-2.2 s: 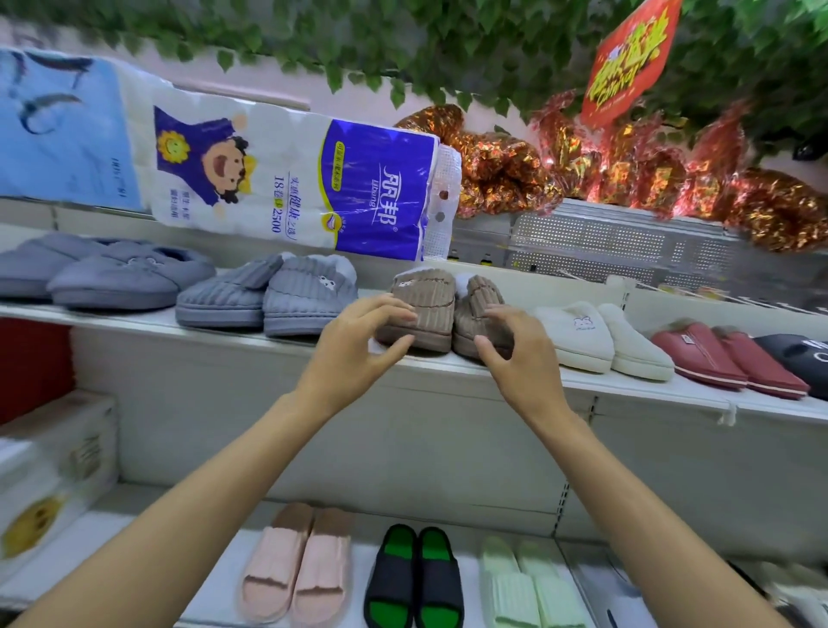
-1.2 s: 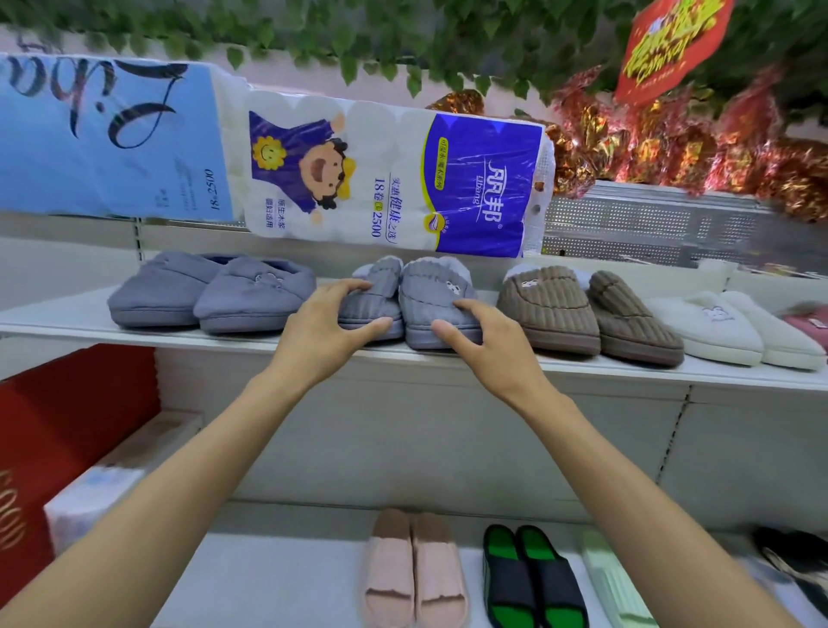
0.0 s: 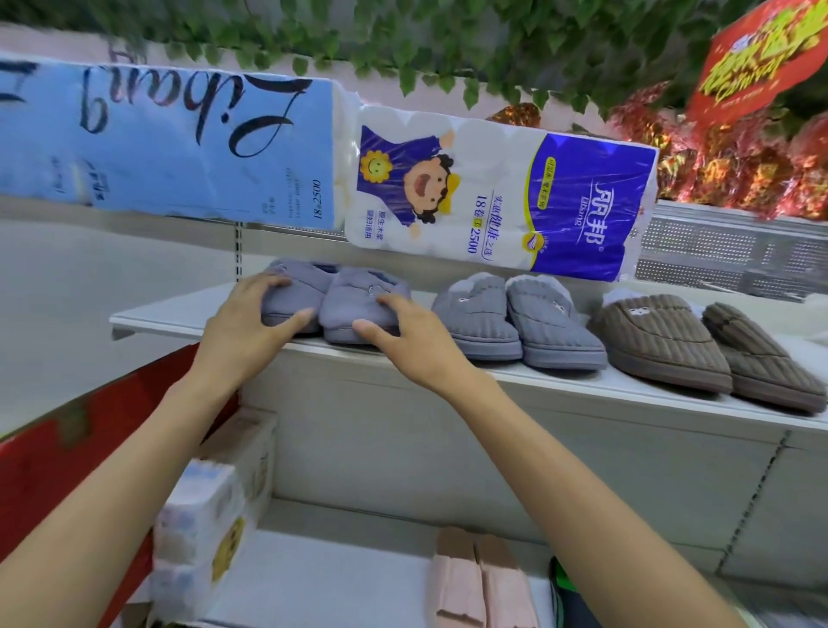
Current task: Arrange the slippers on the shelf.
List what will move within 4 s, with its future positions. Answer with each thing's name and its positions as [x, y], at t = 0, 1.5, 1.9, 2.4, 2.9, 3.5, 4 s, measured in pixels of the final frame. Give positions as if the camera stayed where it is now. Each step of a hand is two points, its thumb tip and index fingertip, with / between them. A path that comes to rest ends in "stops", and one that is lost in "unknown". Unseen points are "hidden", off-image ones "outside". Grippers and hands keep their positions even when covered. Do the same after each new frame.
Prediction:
pink slide: [457, 581] [457, 581] [459, 591] [456, 584] [453, 577] [445, 566] [445, 566]
black and green slide: [567, 596] [567, 596] [567, 596] [567, 596] [567, 596] [587, 617] [583, 619]
left hand: [309, 313]/[290, 281] [472, 569]/[476, 544] outside/[458, 586] outside/[456, 577] outside/[451, 571] outside/[591, 606] outside/[585, 602]
right hand: [358, 324]/[379, 294] [513, 587]/[512, 561] outside/[528, 591] outside/[522, 585] outside/[519, 576] outside/[650, 618] outside

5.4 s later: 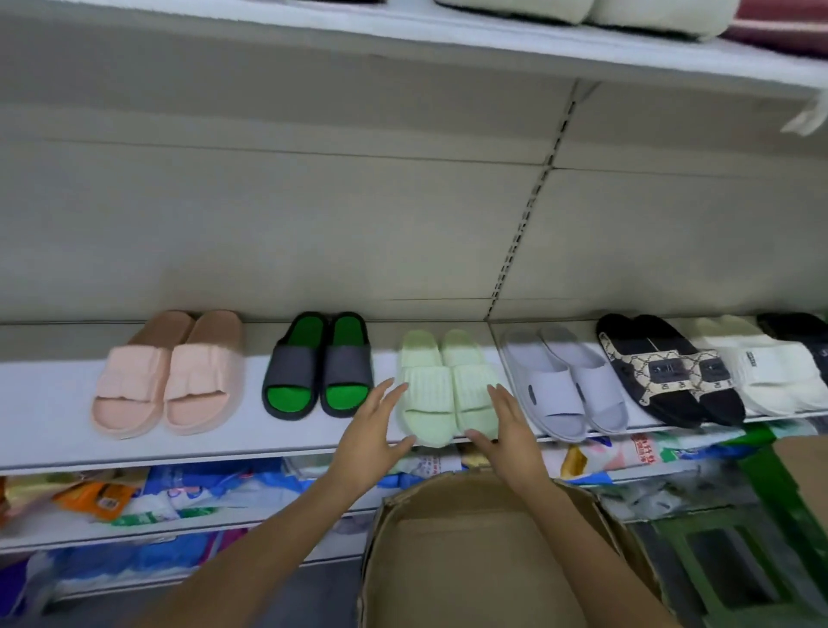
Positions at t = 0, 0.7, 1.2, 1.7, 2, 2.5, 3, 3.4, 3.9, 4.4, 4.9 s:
pale green slide: [426, 388] [426, 386] [422, 369] stops
pale green slide: [474, 385] [472, 383] [468, 369] [460, 363] stops
light gray slide: [545, 386] [545, 386] [545, 386] [545, 386] [545, 386] [545, 382] [534, 368] [532, 365] [528, 355] stops
light gray slide: [590, 381] [590, 381] [590, 381] [590, 381] [590, 381] [585, 375] [579, 365] [575, 362] stops
left hand: [414, 436]/[404, 384] [432, 440]/[413, 390] [430, 420]/[406, 367] [445, 420]/[443, 376] [558, 434]/[549, 390] [591, 433]/[541, 381] [568, 420]/[532, 366] [564, 418]/[544, 370] [694, 409]/[686, 387] [704, 423]/[684, 384] [709, 425]/[674, 378]
right hand: [467, 429]/[489, 387] [475, 433]/[493, 390] [470, 414]/[489, 378] [497, 406]/[509, 369] [592, 408]/[600, 371] [602, 419]/[613, 374] [590, 405]/[607, 363] [606, 404]/[610, 359] [742, 402]/[726, 373] [747, 408]/[738, 369] [736, 413]/[733, 366]

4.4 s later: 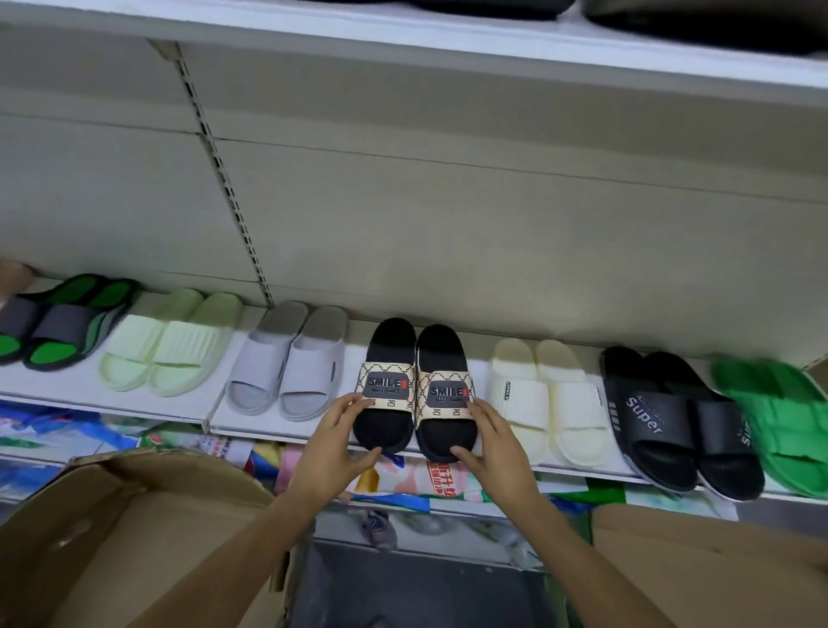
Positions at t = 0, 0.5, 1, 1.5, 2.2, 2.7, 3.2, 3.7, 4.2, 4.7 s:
black slide with beige patterned strap: [387, 385] [388, 386] [386, 374] [383, 366] stops
cream slide: [517, 400] [517, 400] [517, 400] [517, 400] [520, 401] [519, 386] stops
left hand: [379, 451]/[372, 402] [385, 455]/[367, 394] [375, 436]/[367, 379] [451, 445]/[463, 402] [526, 456]/[520, 403] [530, 443]/[510, 383] [561, 442]/[564, 401] [691, 483]/[663, 418] [690, 491]/[647, 423] [679, 478]/[636, 414]
right hand: [453, 446]/[469, 400] [430, 448]/[464, 395] [424, 431]/[458, 382] [488, 422]/[494, 395] [580, 459]/[610, 413] [576, 443]/[610, 400] [621, 445]/[629, 412] [736, 491]/[763, 438] [726, 489]/[756, 438] [715, 471]/[746, 424]

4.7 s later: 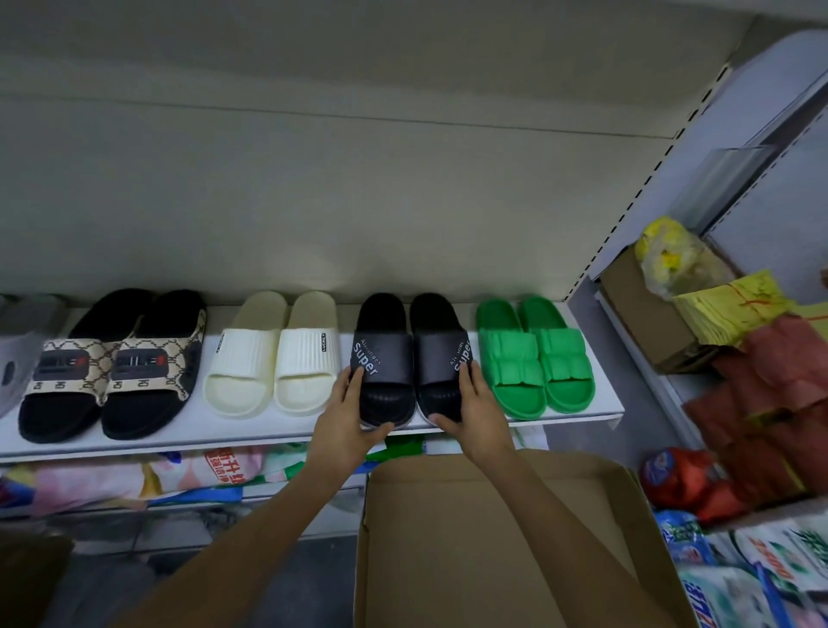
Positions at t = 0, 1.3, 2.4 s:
black Super slide: [383, 359] [407, 363] [407, 363]
black Super slide: [441, 357] [458, 361] [458, 361]
left hand: [391, 426]/[357, 368] [543, 411]/[507, 361] [543, 400]/[508, 349]
right hand: [428, 412]/[464, 361] [570, 401]/[587, 356] [583, 389]/[594, 353]

